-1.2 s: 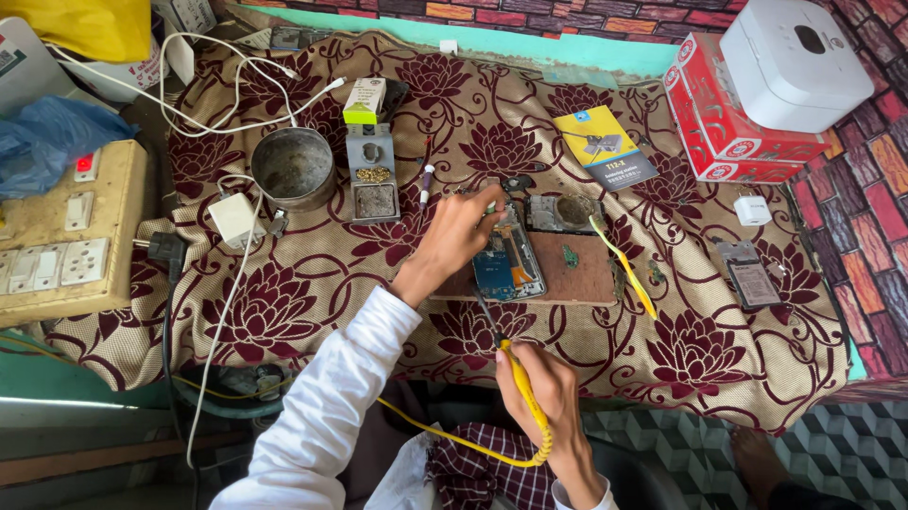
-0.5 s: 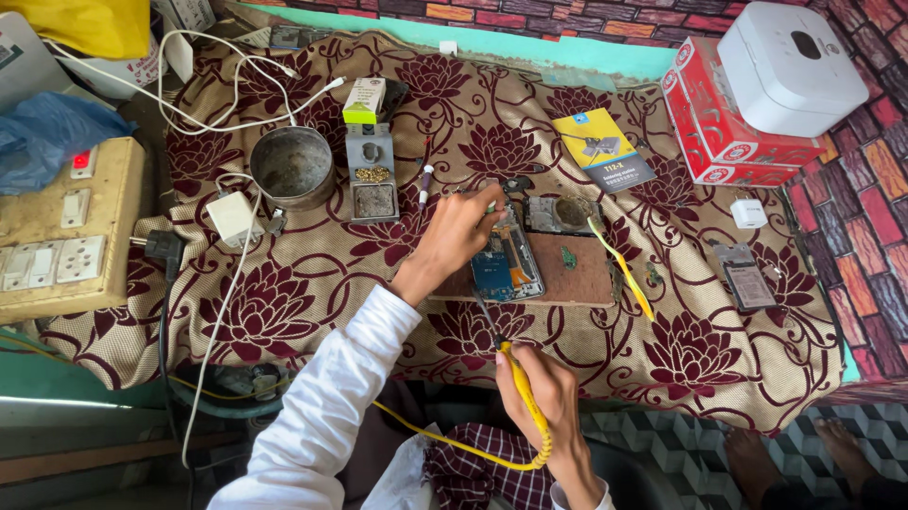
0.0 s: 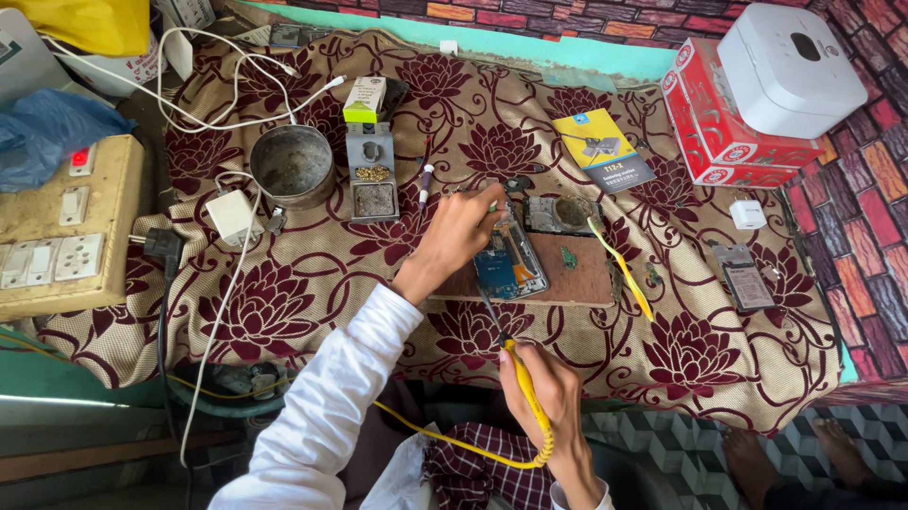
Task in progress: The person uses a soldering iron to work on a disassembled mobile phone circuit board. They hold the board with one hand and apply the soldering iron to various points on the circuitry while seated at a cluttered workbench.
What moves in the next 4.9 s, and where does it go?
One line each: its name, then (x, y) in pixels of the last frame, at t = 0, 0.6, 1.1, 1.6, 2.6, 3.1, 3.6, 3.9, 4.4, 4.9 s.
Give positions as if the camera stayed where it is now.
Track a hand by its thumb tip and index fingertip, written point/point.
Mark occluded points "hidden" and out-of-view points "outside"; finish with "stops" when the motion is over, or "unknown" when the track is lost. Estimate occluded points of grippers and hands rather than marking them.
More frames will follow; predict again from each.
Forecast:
yellow soldering iron: (519, 368) (529, 366) (526, 371) (532, 363) (581, 334) (579, 322) (577, 306) (578, 306) (573, 307) (571, 324)
blue phone circuit board: (495, 266) (504, 262) (504, 262) (505, 258) (537, 245) (539, 243) (537, 242) (538, 244) (538, 245) (532, 263)
disassembled phone frame: (524, 256) (528, 251) (528, 252) (527, 253) (525, 264) (524, 263) (522, 262) (524, 263) (524, 265) (514, 277)
left hand: (505, 212)/(498, 199) (501, 210)/(495, 202) (505, 211)/(495, 206) (503, 209)/(495, 203) (509, 211)/(504, 205) (509, 211)/(506, 202) (508, 213)/(515, 196) (507, 217)/(513, 203) (504, 219)/(510, 204) (508, 228)/(505, 221)
right hand: (507, 356)/(511, 353) (517, 353)/(521, 350) (514, 358)/(518, 359) (521, 352)/(527, 342) (571, 321)/(574, 324) (567, 309)/(568, 313) (565, 289)/(566, 305) (565, 288)/(568, 301) (561, 291)/(565, 309) (559, 311)/(563, 324)

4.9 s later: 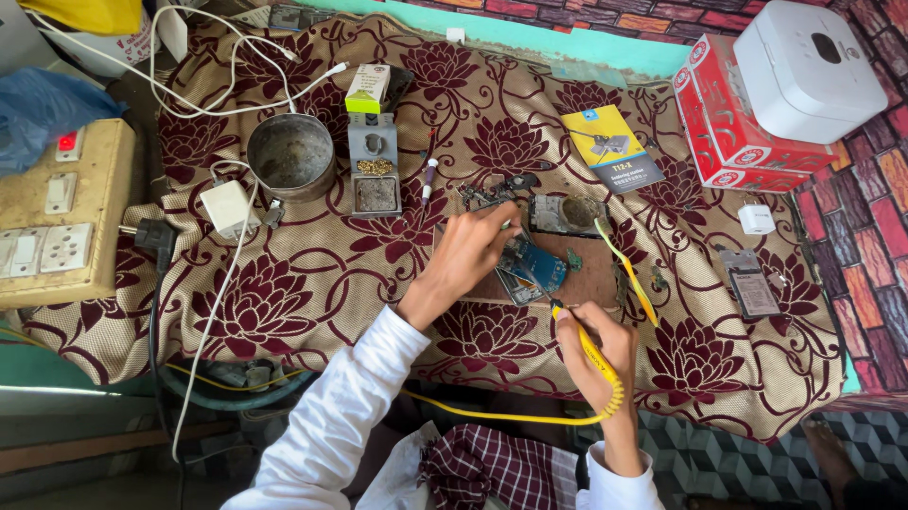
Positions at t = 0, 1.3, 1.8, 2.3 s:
yellow soldering iron: (575, 329) (614, 277) (618, 269) (618, 265)
left hand: (513, 228)/(510, 221) (505, 222)/(501, 213) (498, 216)/(497, 205) (503, 215)/(501, 206)
right hand: (563, 314)/(566, 328) (593, 272)/(596, 282) (603, 258)/(599, 274) (599, 256)/(601, 269)

